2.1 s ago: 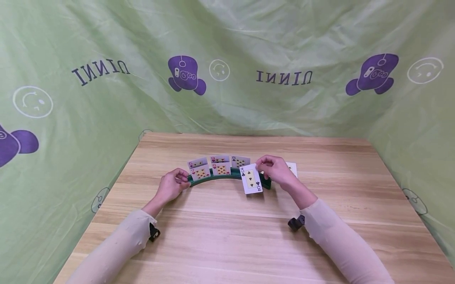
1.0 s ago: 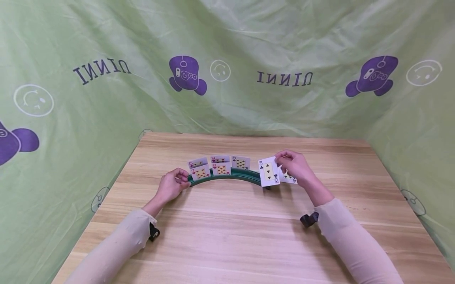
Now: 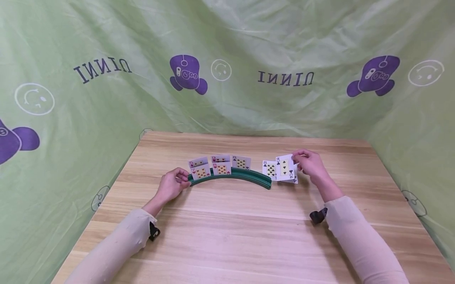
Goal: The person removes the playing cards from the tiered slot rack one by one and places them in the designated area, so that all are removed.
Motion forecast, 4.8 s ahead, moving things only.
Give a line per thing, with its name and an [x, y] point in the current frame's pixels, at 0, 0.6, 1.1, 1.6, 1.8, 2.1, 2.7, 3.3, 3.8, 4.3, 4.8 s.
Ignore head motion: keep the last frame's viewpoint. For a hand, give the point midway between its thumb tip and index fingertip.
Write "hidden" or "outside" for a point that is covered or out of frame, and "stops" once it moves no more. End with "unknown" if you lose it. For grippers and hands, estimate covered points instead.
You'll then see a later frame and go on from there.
three of clubs playing card: [285, 167] [295, 168] [303, 170] [307, 172] [305, 172] stops
right hand: [294, 156] [305, 156] [313, 159] [317, 160] [315, 161] [313, 162] [314, 162] [307, 160] [300, 159] [293, 160] [283, 161]

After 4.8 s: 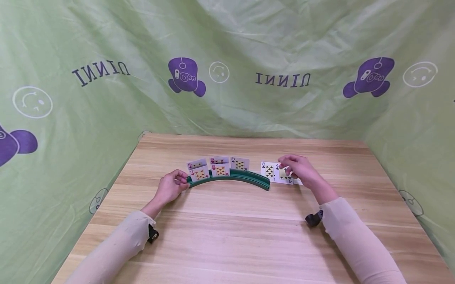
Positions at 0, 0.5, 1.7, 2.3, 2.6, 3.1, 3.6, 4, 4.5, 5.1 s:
eight of spades playing card: [240, 164] [240, 164] [240, 164] [240, 164] [240, 164] [241, 164] [246, 161] [251, 162] [260, 163] [271, 162]
right hand: [282, 161] [273, 161] [255, 162] [249, 161] [248, 162] [250, 161] [255, 155] [261, 153] [269, 152] [281, 151]

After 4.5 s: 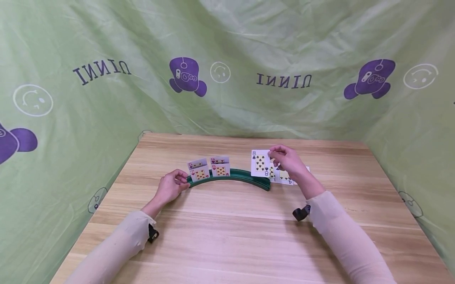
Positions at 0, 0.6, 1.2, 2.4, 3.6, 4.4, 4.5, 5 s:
eight of spades playing card: [260, 163] [271, 163] [286, 162] [307, 165] [321, 175] [319, 179] stops
right hand: [270, 153] [281, 152] [295, 151] [316, 155] [329, 163] [331, 165] [330, 164] [321, 162]

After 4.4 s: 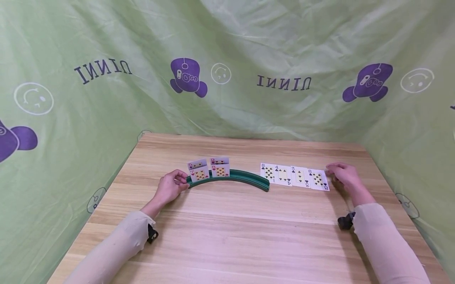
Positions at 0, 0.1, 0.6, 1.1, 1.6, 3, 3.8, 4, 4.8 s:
right hand: [329, 166] [328, 166] [319, 164] [309, 163] [299, 163] [274, 163] [259, 165] [256, 165] [244, 166]

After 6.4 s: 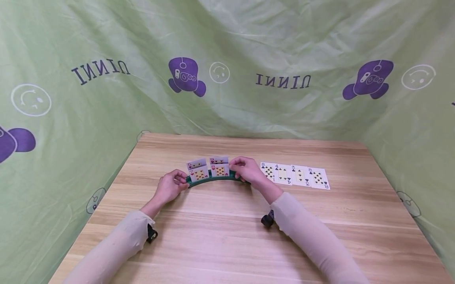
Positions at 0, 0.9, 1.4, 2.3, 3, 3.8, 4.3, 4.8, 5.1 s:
eight of hearts playing card: [220, 170] [220, 171] [224, 169] [235, 178] [247, 177] [262, 177] [273, 179] [280, 182] [281, 186]
right hand: [229, 167] [228, 168] [232, 164] [242, 169] [256, 167] [273, 167] [284, 168] [292, 171] [291, 175]

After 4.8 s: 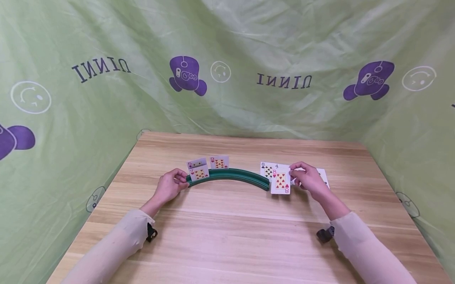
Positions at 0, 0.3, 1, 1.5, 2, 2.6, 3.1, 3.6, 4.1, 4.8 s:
eight of hearts playing card: [280, 181] [281, 186] [277, 193] stops
right hand: [292, 171] [291, 175] [286, 182] [290, 184] [286, 179] [276, 173] [269, 170] [258, 166] [249, 164] [238, 160]

